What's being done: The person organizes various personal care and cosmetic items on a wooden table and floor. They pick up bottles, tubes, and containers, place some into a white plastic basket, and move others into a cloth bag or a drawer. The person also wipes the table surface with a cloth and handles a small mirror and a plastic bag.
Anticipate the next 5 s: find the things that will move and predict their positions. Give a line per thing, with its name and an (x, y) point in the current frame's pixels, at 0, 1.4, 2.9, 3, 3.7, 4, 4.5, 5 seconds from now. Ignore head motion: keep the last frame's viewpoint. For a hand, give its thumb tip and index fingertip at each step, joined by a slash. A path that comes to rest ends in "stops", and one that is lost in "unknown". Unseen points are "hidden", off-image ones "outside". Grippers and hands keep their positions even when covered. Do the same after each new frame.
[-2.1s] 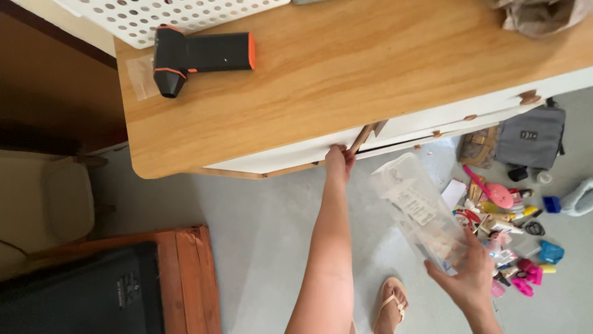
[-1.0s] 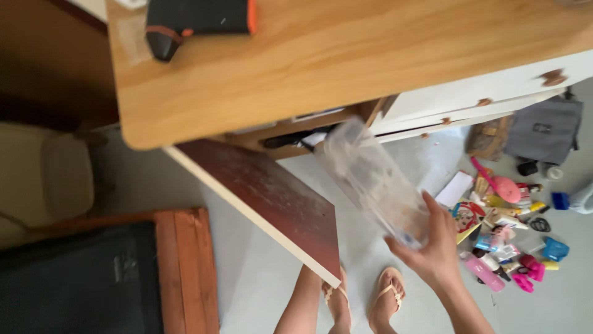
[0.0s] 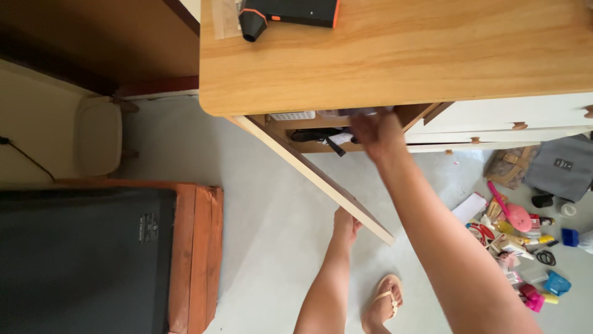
clear plastic box: (357, 111) hidden (421, 80) (421, 80) hidden hidden hidden hidden
white cabinet door: (317, 181) (319, 118) (262, 124) (279, 139) (347, 116) (340, 98) (351, 82) (361, 79)
left hand: (351, 198)/(357, 201) (379, 145)/(387, 145) (299, 160)/(290, 160) (283, 165)/(273, 163) (288, 125)/(268, 120) (294, 144)/(299, 141) (316, 146)/(322, 147) (319, 146)/(322, 144)
right hand: (379, 105)/(371, 101) (388, 166)/(369, 164) (326, 158)/(335, 153) (343, 169)/(348, 165) (380, 159)/(382, 152) (382, 139)/(383, 138) (395, 149)/(401, 138) (400, 145)/(406, 130)

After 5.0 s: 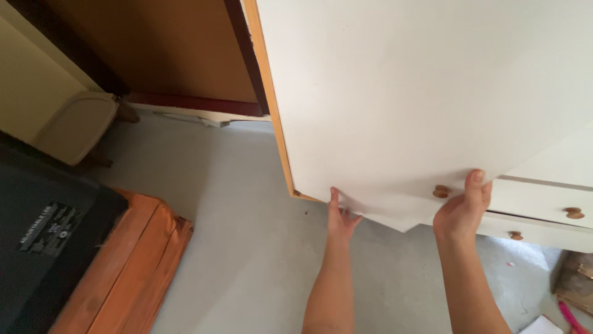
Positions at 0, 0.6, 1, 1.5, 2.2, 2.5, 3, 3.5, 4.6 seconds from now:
white cabinet door: (398, 102) (368, 105) (347, 112) (350, 174) stops
cartoon picture card: outside outside outside outside outside outside (546, 328) stops
white folded paper: (541, 327) (541, 327) (541, 327) (541, 327) (541, 327) (541, 327) outside outside outside
left hand: (332, 190)/(335, 196) (326, 191)/(321, 200) (325, 191)/(317, 203) (356, 188)/(339, 189) outside outside outside outside outside/(573, 329)
right hand: (477, 175)/(478, 159) (447, 160)/(481, 170) (438, 154)/(472, 169) (459, 224)/(455, 221) outside outside outside outside outside

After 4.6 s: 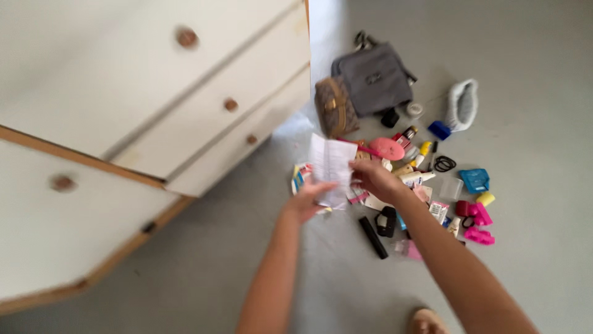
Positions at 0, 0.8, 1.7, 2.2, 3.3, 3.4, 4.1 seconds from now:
white folded paper: (332, 170) (298, 187) stops
pink and white spouted sachet: hidden (353, 172) (351, 216) (348, 203) (209, 186) (57, 153) hidden
orange toothpaste tube: (364, 165) (364, 165) (362, 163) (326, 190) (271, 172) (250, 154) hidden
pink oval case: (386, 148) (386, 148) (386, 148) (374, 163) (376, 130) stops
left hand: (331, 185)/(324, 170) (328, 189)/(330, 189) (338, 200)/(340, 195) (332, 191)/(332, 185) (143, 183)/(167, 151) outside unknown
right hand: (353, 163)/(346, 167) (359, 172)/(349, 169) (373, 168)/(375, 160) (388, 182)/(380, 171) (313, 187)/(325, 164) (304, 176)/(316, 149) unknown

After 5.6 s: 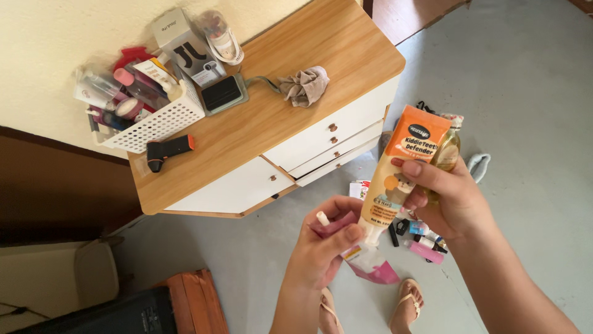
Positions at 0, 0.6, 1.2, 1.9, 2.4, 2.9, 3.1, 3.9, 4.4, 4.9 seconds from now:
pink and white spouted sachet: (363, 253) (367, 252) (358, 243) (358, 248) (333, 233) (360, 257) (357, 258) (246, 191) (193, 139) (197, 130)
orange toothpaste tube: (398, 172) (374, 189) (388, 183) (400, 179) (394, 197) (389, 170) (376, 169) (269, 135) (244, 121) (199, 113)
small yellow oil bottle: (446, 153) (397, 169) (443, 161) (452, 171) (457, 207) (442, 169) (430, 165) (278, 133) (240, 134) (188, 124)
left hand: (356, 230)/(364, 208) (361, 234)/(360, 196) (374, 244)/(364, 210) (368, 242)/(358, 212) (321, 218)/(317, 198) (348, 214)/(368, 213) (342, 217)/(367, 215) (229, 169)/(236, 165) (206, 134)/(192, 122) (180, 118)/(163, 102)
right hand: (410, 164)/(403, 159) (380, 167)/(371, 171) (418, 189)/(404, 152) (432, 169)/(417, 158) (427, 214)/(411, 178) (403, 175)/(405, 159) (390, 176)/(385, 154) (264, 146)/(272, 126) (243, 144)/(241, 128) (203, 137)/(191, 115)

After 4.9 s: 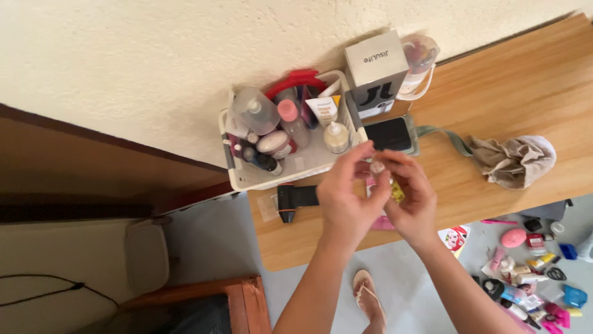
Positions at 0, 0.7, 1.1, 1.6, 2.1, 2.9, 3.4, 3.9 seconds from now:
orange toothpaste tube: (389, 162) (427, 164) (447, 163) (467, 163) (488, 165) (509, 204) (500, 209) (493, 219)
small yellow oil bottle: (387, 183) (303, 121) (315, 116) (341, 105) stops
left hand: (383, 174)/(369, 148) (308, 120)/(301, 112) (303, 119)/(303, 110) (351, 163)/(371, 149) (432, 205)/(441, 191) (418, 206)/(449, 213) (406, 199)/(447, 214) (388, 190)/(421, 190)
right hand: (380, 191)/(383, 165) (429, 201)/(433, 151) (447, 204)/(459, 141) (472, 203)/(485, 139) (518, 198)/(556, 158) (542, 226)/(534, 191) (573, 221)/(508, 172) (541, 259)/(529, 198)

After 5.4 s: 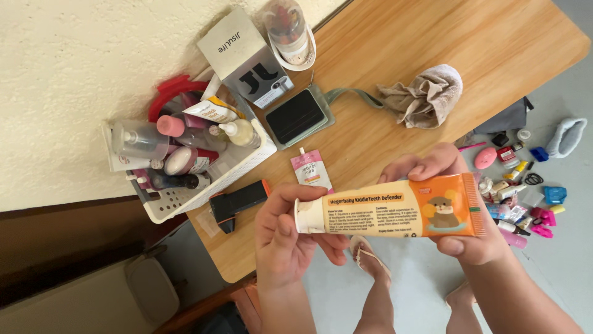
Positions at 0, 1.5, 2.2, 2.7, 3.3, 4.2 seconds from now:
orange toothpaste tube: (391, 210) (375, 186) (374, 260) (372, 271) (372, 270) (369, 247)
left hand: (279, 220)/(319, 193) (286, 186)/(306, 174) (350, 218)/(346, 224) (341, 235)/(337, 241) (345, 239)/(336, 244) (348, 236)/(339, 236)
right hand: (447, 242)/(421, 176) (412, 203)/(392, 179) (389, 238)/(389, 241) (386, 256)/(389, 253) (387, 255)/(384, 251) (380, 243)/(377, 234)

